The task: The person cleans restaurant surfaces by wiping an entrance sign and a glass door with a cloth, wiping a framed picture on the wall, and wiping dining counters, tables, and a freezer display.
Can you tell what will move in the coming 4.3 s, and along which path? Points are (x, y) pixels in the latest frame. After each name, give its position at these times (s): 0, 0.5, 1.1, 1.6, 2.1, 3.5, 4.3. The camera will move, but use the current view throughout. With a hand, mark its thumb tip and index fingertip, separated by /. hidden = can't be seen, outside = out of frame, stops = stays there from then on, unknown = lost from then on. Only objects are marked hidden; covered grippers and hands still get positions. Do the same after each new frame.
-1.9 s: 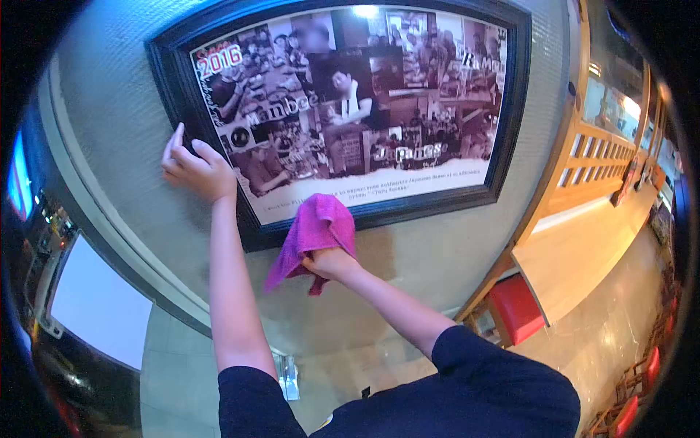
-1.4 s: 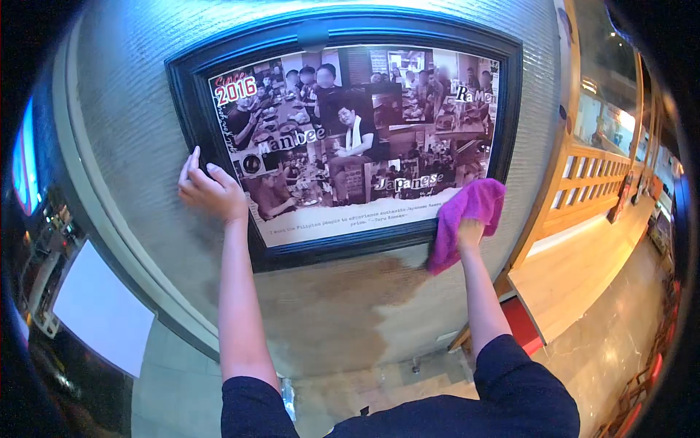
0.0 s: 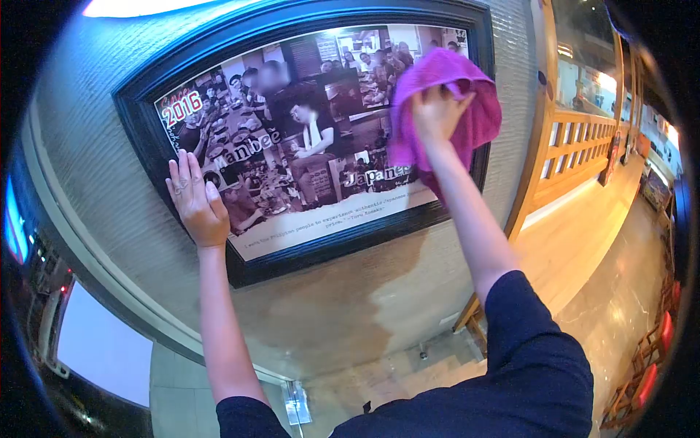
magenta cleaning cloth: (446, 109) (262, 150) (454, 131) (310, 226) (378, 217) (239, 205) (402, 100)
left hand: (207, 183)/(192, 151) (198, 188)/(189, 155) (201, 186)/(190, 153) (201, 189)/(190, 154) (200, 188)/(192, 152) (199, 193)/(173, 173) (195, 192)/(174, 172)
right hand: (402, 86)/(422, 66) (228, 161)/(218, 127) (429, 117)/(442, 86) (275, 242)/(279, 208) (359, 225)/(371, 200) (217, 209)/(201, 185) (376, 93)/(376, 55)

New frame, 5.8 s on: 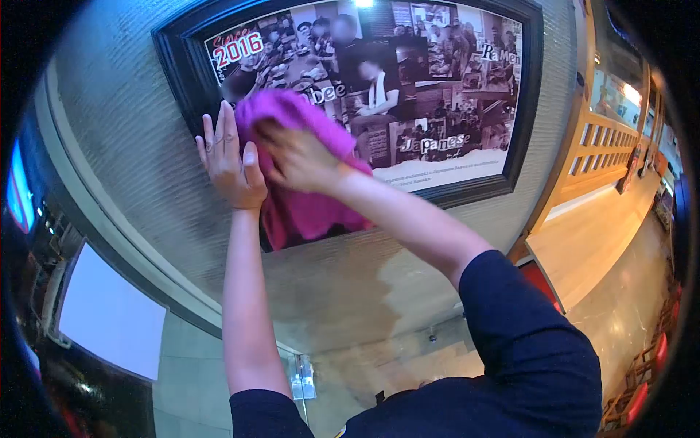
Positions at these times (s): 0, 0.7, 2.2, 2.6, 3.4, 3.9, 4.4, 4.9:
magenta cleaning cloth: (301, 164) (395, 142) (523, 98) (385, 36) (345, 252) (564, 297) (602, 411) (633, 383)
left hand: (250, 143)/(228, 105) (250, 142)/(237, 106) (259, 138)/(249, 104) (248, 142)/(242, 110) (273, 321)/(269, 307) (480, 335)/(484, 324) (564, 411)/(570, 406) (628, 380)/(626, 382)
right hand: (261, 166)/(252, 134) (370, 150)/(373, 114) (516, 82)/(524, 62) (353, 15)/outside (324, 260)/(319, 267) (557, 297)/(562, 279) (594, 409)/(605, 396) (629, 381)/(635, 374)

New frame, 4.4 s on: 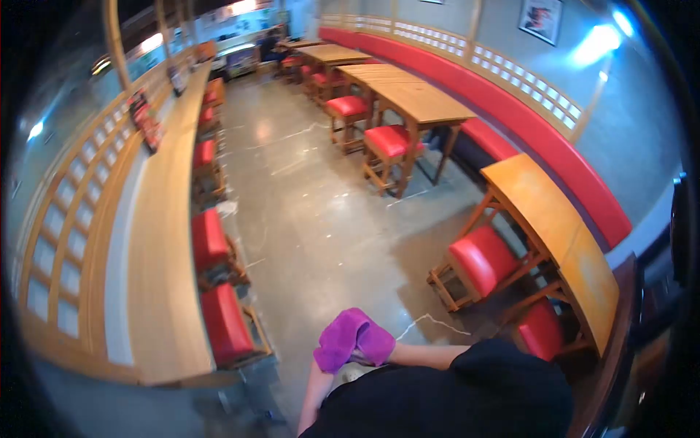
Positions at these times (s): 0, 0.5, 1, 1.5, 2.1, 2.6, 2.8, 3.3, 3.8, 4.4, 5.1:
magenta cleaning cloth: (352, 339) (343, 210) (346, 131) (306, 86) (281, 69) (249, 66) (242, 69) (220, 63) (204, 71) (209, 62) (212, 58)
left hand: (340, 357)/(336, 343) (331, 230)/(334, 229) (332, 136)/(335, 136) (296, 88)/(298, 93) (276, 68)/(275, 71) (251, 62)/(251, 65) (244, 66)/(243, 69) (220, 62)/(217, 64) (207, 70)/(203, 70) (213, 61)/(211, 60) (214, 58)/(214, 57)
right hand: (343, 358)/(328, 341) (334, 222)/(330, 208) (342, 138)/(342, 133) (308, 90)/(306, 87) (284, 75)/(286, 71) (252, 66)/(250, 67) (252, 76)/(251, 77) (262, 83)/(264, 84) (240, 67)/(240, 68) (247, 70)/(249, 71) (235, 61)/(235, 62)

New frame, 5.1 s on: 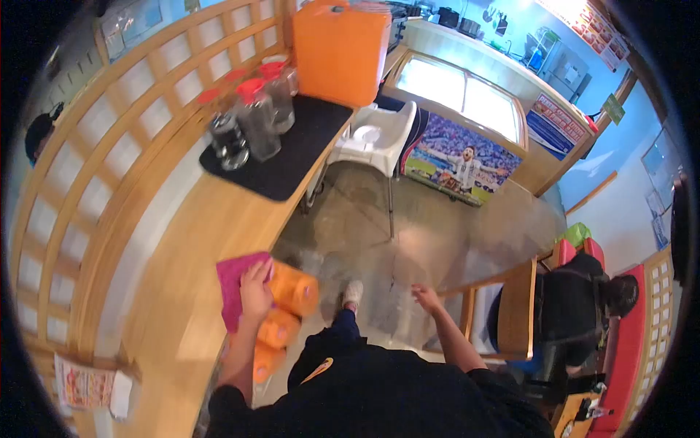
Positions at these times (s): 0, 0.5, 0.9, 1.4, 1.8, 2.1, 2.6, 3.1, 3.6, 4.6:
magenta cleaning cloth: (242, 287) (443, 148) (474, 105) (451, 96) (455, 70) (425, 59) (417, 84) (413, 82) (472, 99) (476, 90)
left hand: (263, 284)/(269, 259) (437, 135)/(447, 127) (463, 97)/(465, 96) (457, 109)/(458, 103) (462, 73)/(460, 69) (428, 60)/(425, 56) (429, 90)/(420, 83) (419, 83)/(409, 79) (475, 112)/(472, 109) (486, 96)/(483, 90)
right hand: (412, 292)/(411, 286) (455, 155)/(453, 150) (485, 106)/(487, 105) (463, 99)/(463, 93) (459, 75)/(460, 71) (457, 77)/(457, 71) (452, 79)/(450, 75) (460, 84)/(457, 79) (473, 89)/(472, 85) (489, 93)/(489, 91)

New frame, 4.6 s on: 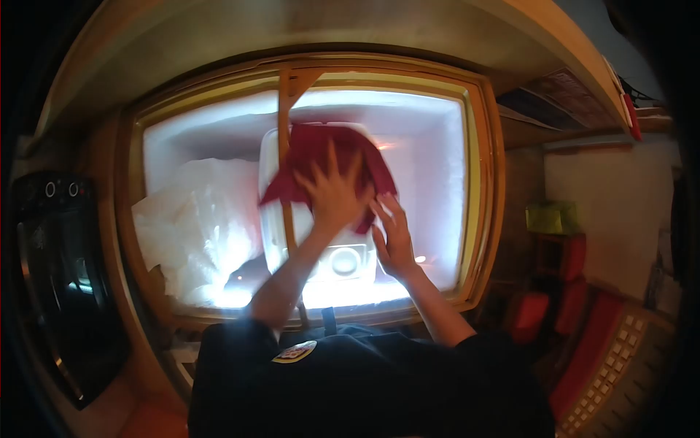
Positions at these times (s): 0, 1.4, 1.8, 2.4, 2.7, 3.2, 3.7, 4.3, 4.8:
magenta cleaning cloth: (330, 173) (194, 390) (156, 435) (128, 388) (110, 357) (157, 385) (150, 338) (110, 275) (100, 145)
red-handled scissors: (160, 401) (160, 401) (160, 401) (152, 376) (155, 376) (150, 359) (190, 341) (161, 270) (156, 213)
left hand: (369, 186)/(358, 151) (176, 391)/(170, 385) outside/(154, 437) (119, 368)/(116, 373) (108, 344)/(104, 343) (156, 386)/(150, 383) (137, 336)/(133, 330) (119, 274)/(111, 278) (106, 130)/(93, 138)
right hand: (376, 227)/(374, 204) (262, 348)/(247, 347) (174, 413)/(164, 417) (163, 377)/(157, 377) (164, 373)/(158, 373) (164, 354)/(162, 353) (209, 335)/(209, 333) (179, 276)/(179, 272) (173, 220)/(173, 216)

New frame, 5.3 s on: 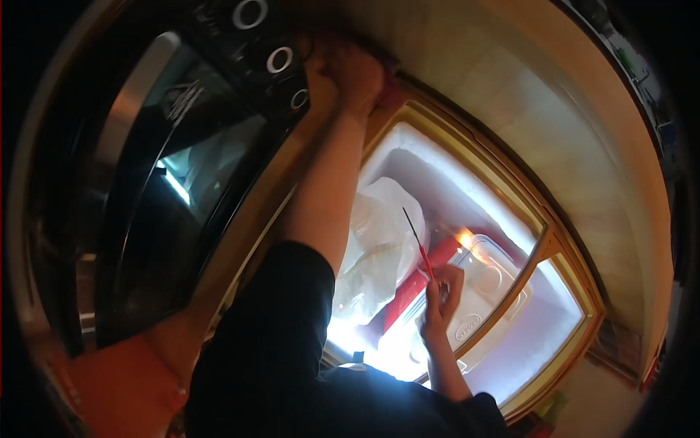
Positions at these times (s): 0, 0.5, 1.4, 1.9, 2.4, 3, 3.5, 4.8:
magenta cleaning cloth: (361, 71) (211, 311) (161, 317) (142, 294) (161, 292) (377, 426) (479, 348) (510, 417)
red-handled scissors: (425, 260) (300, 369) (218, 399) hidden hidden outside hidden hidden
left hand: (377, 65)/(360, 43) (228, 317)/(210, 300) (160, 316)/(146, 304) (138, 289)/(126, 289) (156, 277)/(145, 266) (378, 430)/(383, 420) (497, 347)/(507, 331) (503, 420)/(519, 412)
right hand: (428, 281)/(433, 276) (317, 343)/(329, 341) (240, 390)/(237, 388) (239, 368)/(229, 364) (251, 365)/(244, 360) (418, 429)/(417, 424) (461, 435)/(460, 431) outside

